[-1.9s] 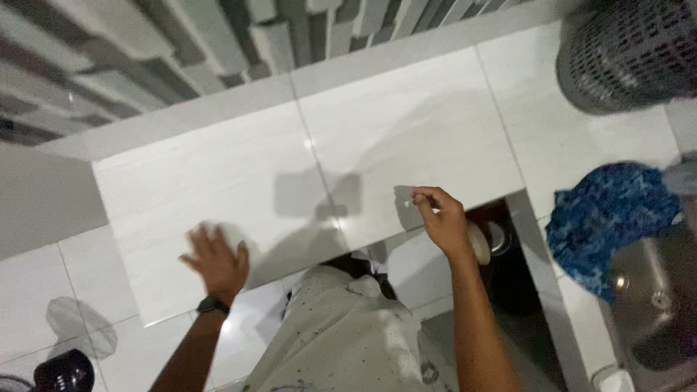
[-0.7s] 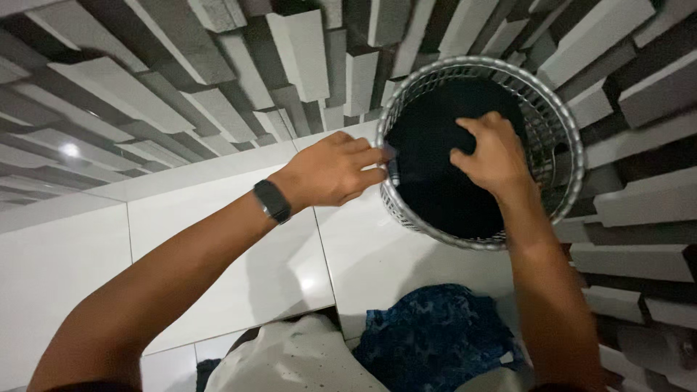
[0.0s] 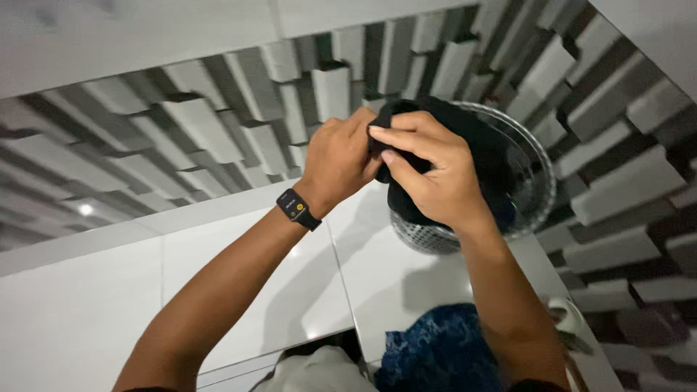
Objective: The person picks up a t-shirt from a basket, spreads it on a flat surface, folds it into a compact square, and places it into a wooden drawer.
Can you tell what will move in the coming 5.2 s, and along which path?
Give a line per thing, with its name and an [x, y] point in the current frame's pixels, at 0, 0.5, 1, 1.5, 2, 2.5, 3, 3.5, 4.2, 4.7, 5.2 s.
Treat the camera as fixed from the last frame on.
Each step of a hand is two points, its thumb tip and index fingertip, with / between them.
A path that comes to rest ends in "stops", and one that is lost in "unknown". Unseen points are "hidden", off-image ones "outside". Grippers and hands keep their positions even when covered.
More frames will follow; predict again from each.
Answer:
black graphic t-shirt: [436, 158] [304, 200] [105, 266] [39, 277] [78, 254] [100, 237] [108, 255] [140, 240] [145, 236] [138, 223] [163, 214]
left hand: [385, 150]/[380, 131] [171, 185]/[154, 169] outside outside outside outside outside outside outside outside outside
right hand: [387, 153]/[376, 130] [203, 194]/[174, 146] [83, 232]/[127, 228] [63, 188]/[41, 189] [99, 164]/[91, 144] [167, 130]/[158, 116] [128, 122]/[103, 125] [116, 72]/[138, 64] [151, 62]/[177, 69] [172, 18]/[176, 4] [244, 44]/[232, 23]

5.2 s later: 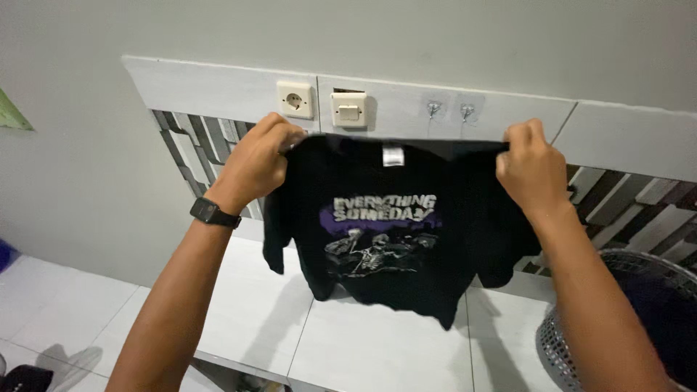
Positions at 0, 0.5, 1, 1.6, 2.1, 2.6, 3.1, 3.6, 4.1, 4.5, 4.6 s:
black graphic t-shirt: [387, 229] [456, 268] [441, 238] [437, 223] [423, 227] [383, 253] [466, 290] [385, 324] [329, 343] [339, 355] [336, 354]
left hand: [279, 152]/[298, 137] [420, 287]/[404, 247] [421, 267]/[416, 256] [392, 234]/[396, 231] [329, 172]/[327, 176] [361, 191]/[351, 192] [415, 285]/[413, 294] [279, 322]/[280, 336] [218, 370]/[217, 380] [215, 365]/[212, 376] [213, 363]/[209, 372]
right hand: [510, 154]/[513, 141] [467, 155]/[464, 157] [481, 117]/[470, 121] [494, 93]/[501, 92] [498, 124]/[497, 122] [545, 196]/[540, 188] [616, 128]/[613, 152] [310, 242]/[303, 223] outside/[431, 384] outside outside

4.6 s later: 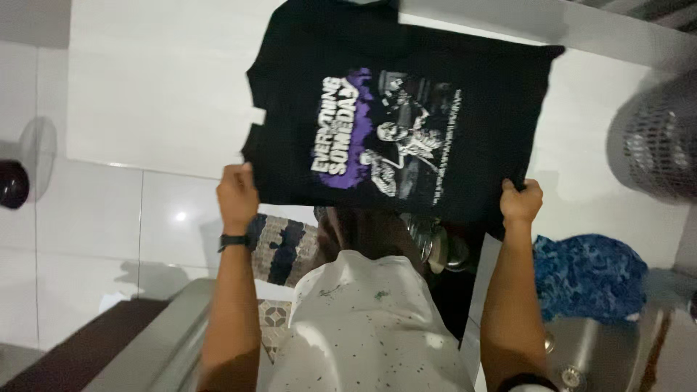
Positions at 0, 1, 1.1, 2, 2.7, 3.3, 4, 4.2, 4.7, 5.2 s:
black graphic t-shirt: [387, 131] [416, 110] [412, 112] [414, 102] [411, 106] [402, 112] [396, 114] [396, 111] [408, 103] [415, 98]
left hand: [248, 166]/[246, 174] [413, 43]/[376, 32] [390, 43]/[369, 34] [376, 25]/[361, 3] [351, 5]/outside [288, 12]/outside outside/[279, 4] outside [380, 33]/[354, 12] [388, 62]/[380, 40]
right hand: [506, 183]/[518, 184] [474, 86]/[484, 62] [476, 84]/[484, 62] [550, 54]/[568, 40] [552, 43]/[557, 37] [538, 59]/[550, 48] [537, 63]/[548, 48] [545, 51]/[558, 43] [540, 54]/[549, 44] [546, 39]/[565, 26]

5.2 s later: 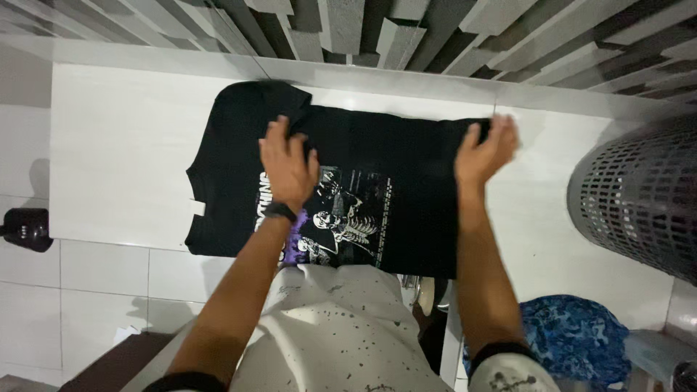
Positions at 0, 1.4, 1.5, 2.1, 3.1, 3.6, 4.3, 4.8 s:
left hand: [316, 157]/[303, 140] [350, 151]/[331, 116] [342, 146]/[322, 111] [284, 180]/[273, 148] [272, 142]/[249, 116] [203, 192]/[179, 171] [206, 206]/[197, 191] [306, 142]/[283, 104]
right hand: [473, 125]/[490, 115] [423, 145]/[443, 113] [442, 143]/[465, 116] [448, 154]/[465, 126] [410, 152]/[438, 128] [463, 187]/[489, 169] [468, 195]/[494, 178] [360, 146]/[373, 113]

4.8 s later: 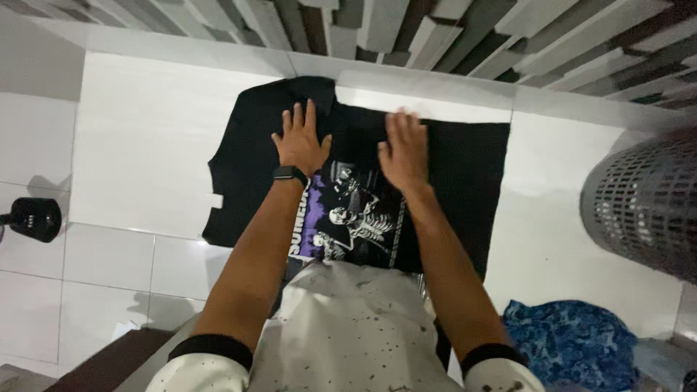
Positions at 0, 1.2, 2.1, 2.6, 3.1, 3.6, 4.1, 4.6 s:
black graphic t-shirt: [357, 191] [363, 182] [345, 222] [349, 233] [346, 228] [349, 228] [351, 225] [351, 219]
left hand: [329, 137]/[309, 98] [268, 79]/[266, 80] [236, 237]/[228, 235] [214, 237]/[203, 227] [227, 239]/[218, 234] [223, 168]/[211, 162] [215, 170]/[218, 156] [218, 159]/[218, 141]
right hand: [380, 143]/[395, 111] [492, 145]/[493, 136] [470, 256]/[468, 254] [494, 261]/[488, 259] [478, 263]/[480, 257] [496, 208]/[511, 199] [493, 204]/[501, 194] [493, 192]/[493, 186]

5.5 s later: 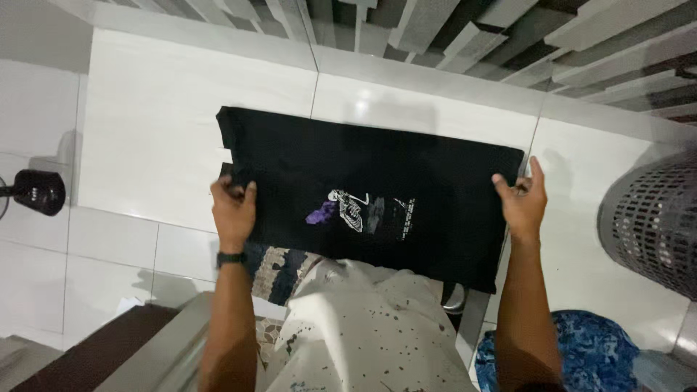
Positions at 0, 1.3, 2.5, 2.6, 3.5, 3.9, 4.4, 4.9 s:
left hand: [253, 185]/[228, 178] [318, 193]/[295, 169] [322, 151]/[303, 117] [300, 142]/[276, 111] [241, 115]/[230, 101] [215, 109]/[225, 103] [217, 114]/[219, 108] [288, 138]/[275, 107]
right hand: [498, 176]/[530, 157] [437, 191]/[458, 170] [452, 163]/[477, 141] [470, 166]/[501, 147] [461, 165]/[490, 143] [460, 164]/[489, 141] [460, 165]/[490, 141] [410, 149]/[431, 120]

